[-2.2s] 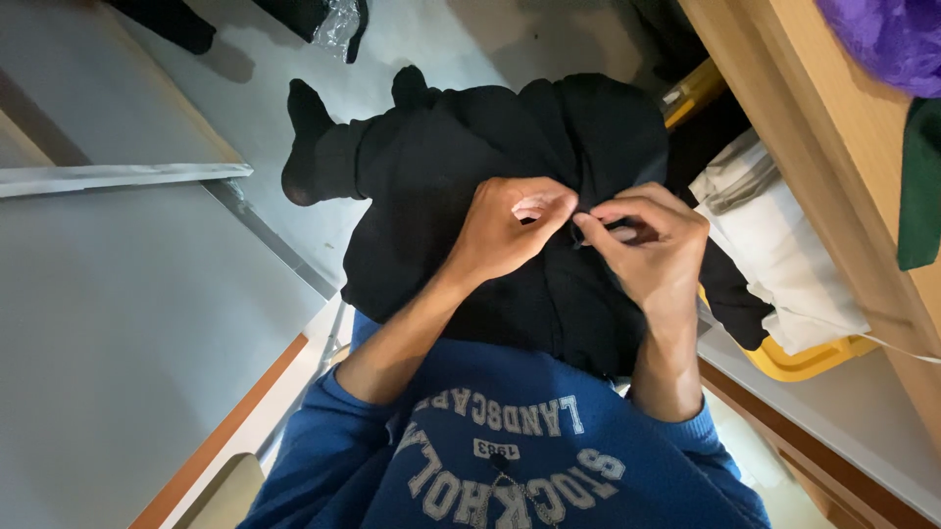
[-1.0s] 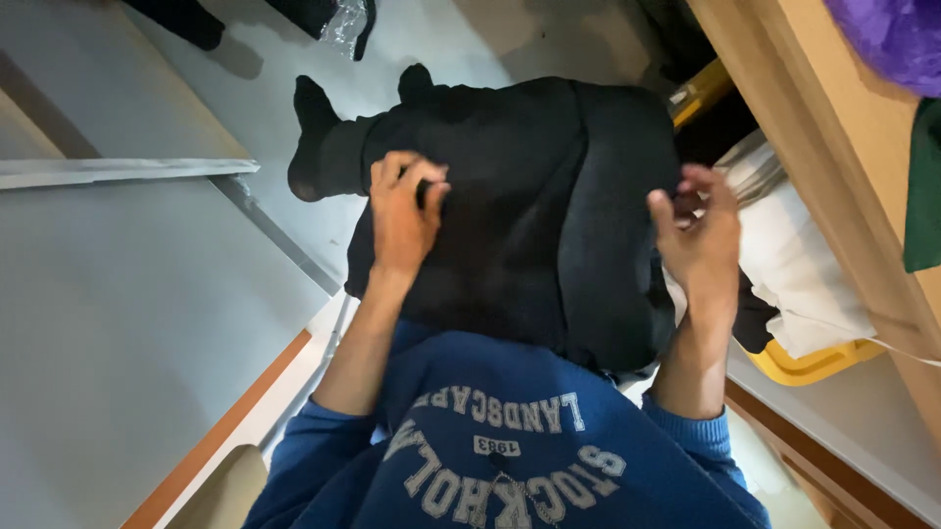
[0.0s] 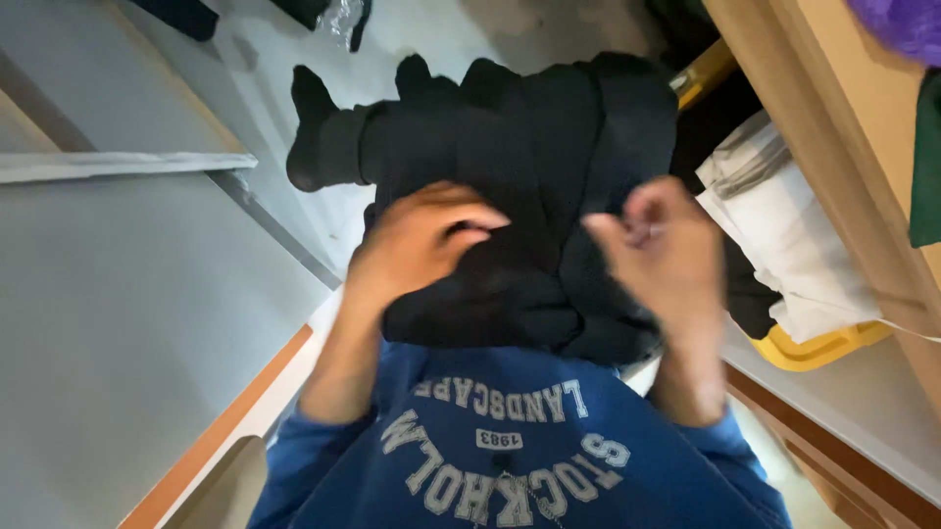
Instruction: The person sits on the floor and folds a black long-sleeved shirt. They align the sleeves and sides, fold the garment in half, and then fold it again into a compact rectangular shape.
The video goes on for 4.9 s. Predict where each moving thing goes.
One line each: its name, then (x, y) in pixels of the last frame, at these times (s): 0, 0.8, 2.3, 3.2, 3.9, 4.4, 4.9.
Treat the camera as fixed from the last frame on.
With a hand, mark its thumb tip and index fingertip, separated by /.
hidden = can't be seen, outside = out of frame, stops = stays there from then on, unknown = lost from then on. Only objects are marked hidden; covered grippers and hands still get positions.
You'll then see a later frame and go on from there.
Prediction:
black long-sleeved shirt: (529, 213) (567, 200) (524, 223) (538, 236) (541, 207) (550, 202) (519, 198)
left hand: (482, 241)/(493, 221) (544, 237)/(538, 239) (534, 130)/(528, 124) (559, 173)/(541, 172) (519, 194)/(512, 177) (534, 215)/(520, 171) (578, 303)/(591, 275)
right hand: (599, 219)/(636, 221) (615, 242)/(637, 231) (581, 261)/(603, 180) (574, 202)/(610, 155) (631, 204)/(617, 177) (598, 197)/(646, 170) (666, 187)/(676, 178)

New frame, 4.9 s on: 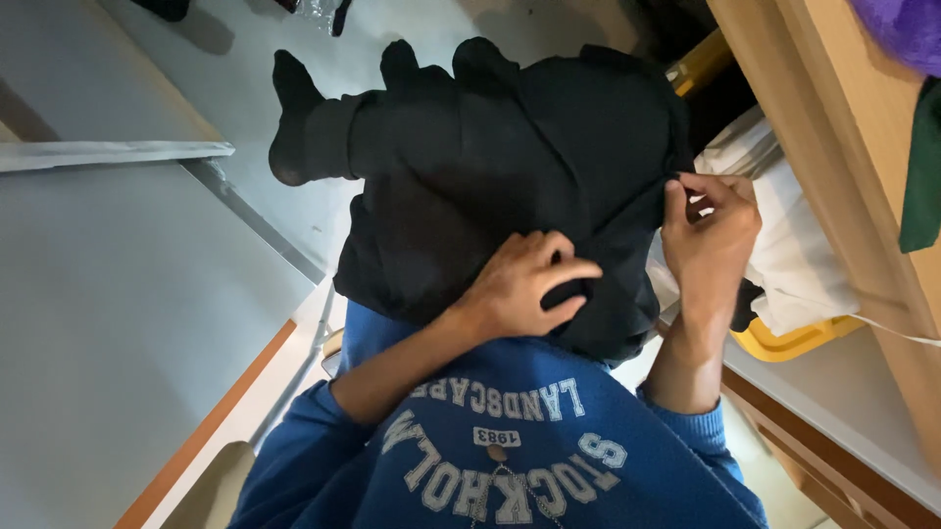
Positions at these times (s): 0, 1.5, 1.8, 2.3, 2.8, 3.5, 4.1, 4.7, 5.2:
black long-sleeved shirt: (522, 191) (574, 251) (561, 256) (567, 240) (557, 219) (542, 218) (534, 214) (554, 187) (565, 196)
left hand: (581, 300)/(595, 272) (569, 233)/(577, 215) (592, 222)/(578, 219) (591, 206)/(586, 195) (528, 203)/(535, 188) (450, 134)/(430, 120) (344, 124)/(326, 106) (485, 291)/(483, 257) (483, 228)/(509, 212)
right hand: (673, 181)/(684, 172) (656, 245)/(643, 219) (645, 257)/(645, 240) (664, 230)/(676, 219) (670, 252)/(673, 241) (743, 235)/(755, 235) (759, 237)/(770, 227) (676, 159)/(692, 158) (623, 303)/(625, 285)

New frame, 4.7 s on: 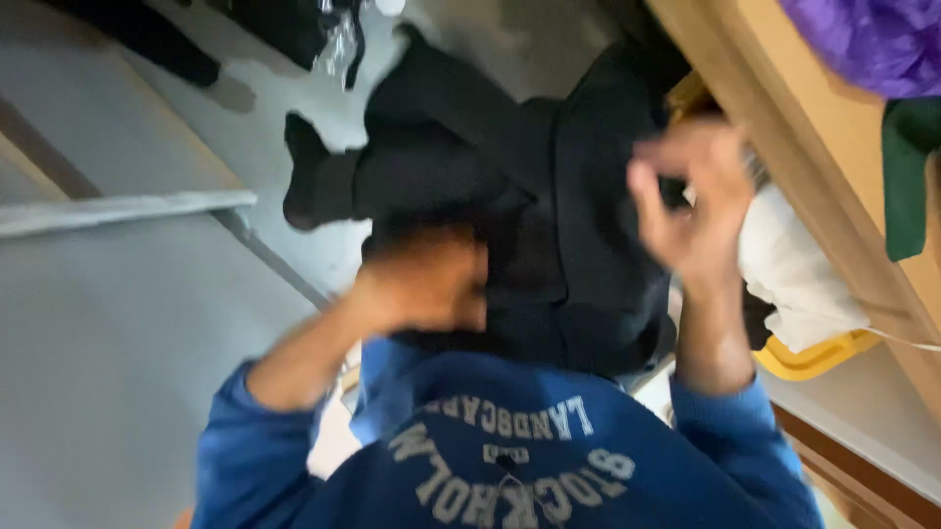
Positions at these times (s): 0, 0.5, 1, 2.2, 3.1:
black long-sleeved shirt: (529, 206) (549, 216) (568, 222) (534, 198) (534, 195)
left hand: (477, 308)/(474, 276) (474, 251)/(498, 234) (507, 256)/(547, 244) (465, 191)/(474, 176) (447, 244)/(474, 236)
right hand: (636, 173)/(648, 171) (615, 315)/(614, 297) (734, 215)/(715, 204) (651, 160)/(648, 159) (753, 183)/(737, 203)

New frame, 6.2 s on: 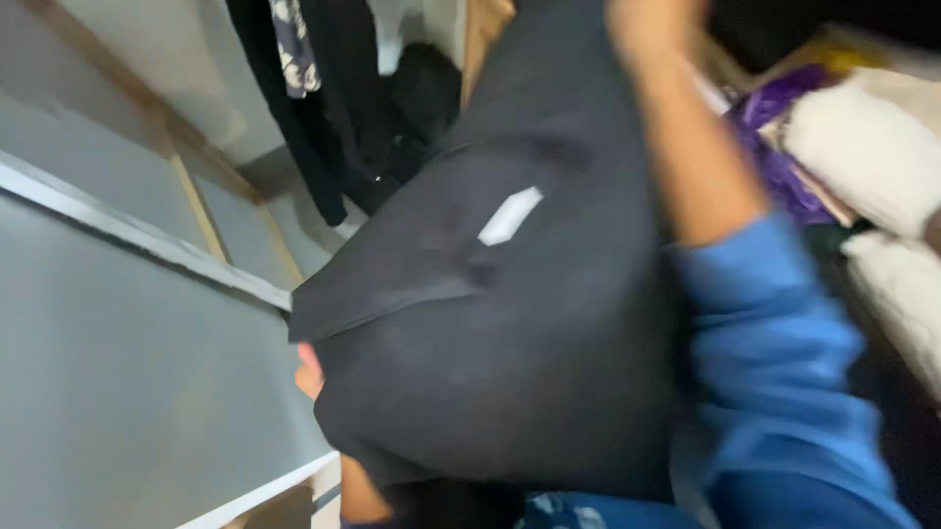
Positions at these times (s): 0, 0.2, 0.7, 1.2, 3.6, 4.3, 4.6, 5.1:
black long-sleeved shirt: (507, 294) (464, 328) (508, 335) (534, 345) (521, 273) (501, 333) (531, 345) (505, 331)
left hand: (343, 321)/(369, 310) (329, 349)/(354, 361) (381, 375)/(394, 373) (345, 315)/(369, 291) (176, 258)/(206, 213) (270, 360)/(280, 354) (350, 390)/(324, 390) (295, 439)/(307, 428)
right hand: (532, 23)/(533, 30) (503, 135)/(503, 132) (654, 270)/(640, 284) (712, 298)/(708, 299) (899, 446)/(901, 416) (871, 526)/(864, 525) (693, 527)/(719, 522) (751, 477)/(754, 481)

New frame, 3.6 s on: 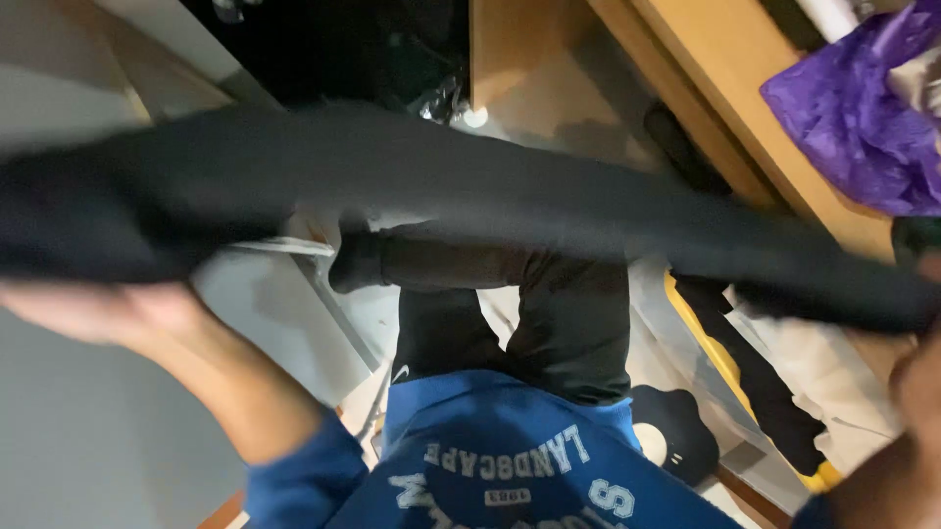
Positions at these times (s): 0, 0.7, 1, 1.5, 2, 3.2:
black long-sleeved shirt: (441, 184) (454, 253) (501, 258) (469, 248) (457, 268) (501, 231)
left hand: (7, 234)/(24, 169) (196, 324)/(204, 317) (310, 336)/(286, 338) (264, 391)/(280, 377) (195, 340)/(218, 307) (201, 193)/(227, 147)
right hand: (897, 314)/(904, 282) (858, 391)/(850, 390) (680, 408)/(706, 400) (737, 358)/(740, 361) (689, 427)/(679, 410) (827, 257)/(831, 249)

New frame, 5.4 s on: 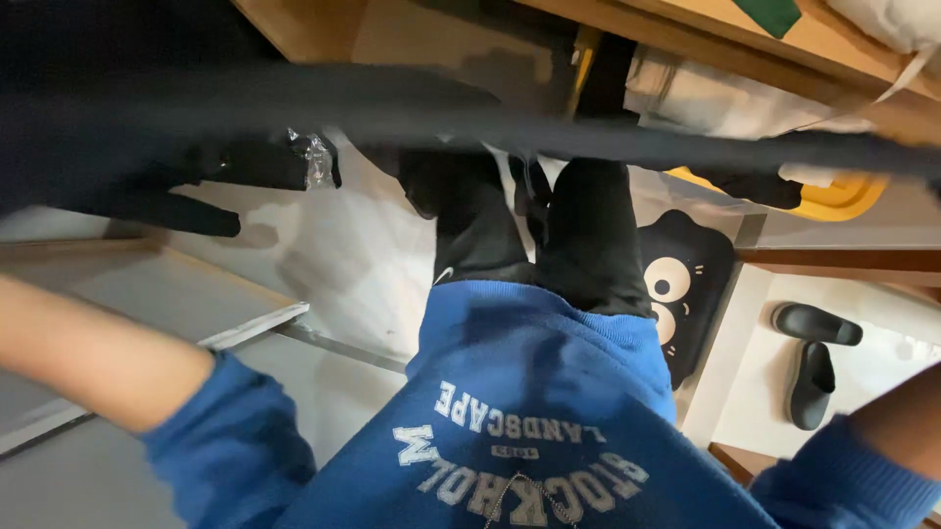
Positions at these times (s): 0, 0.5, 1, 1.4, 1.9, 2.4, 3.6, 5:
black long-sleeved shirt: hidden (464, 116) (451, 139) (458, 194) (474, 200) (465, 173) (481, 192) (493, 249)

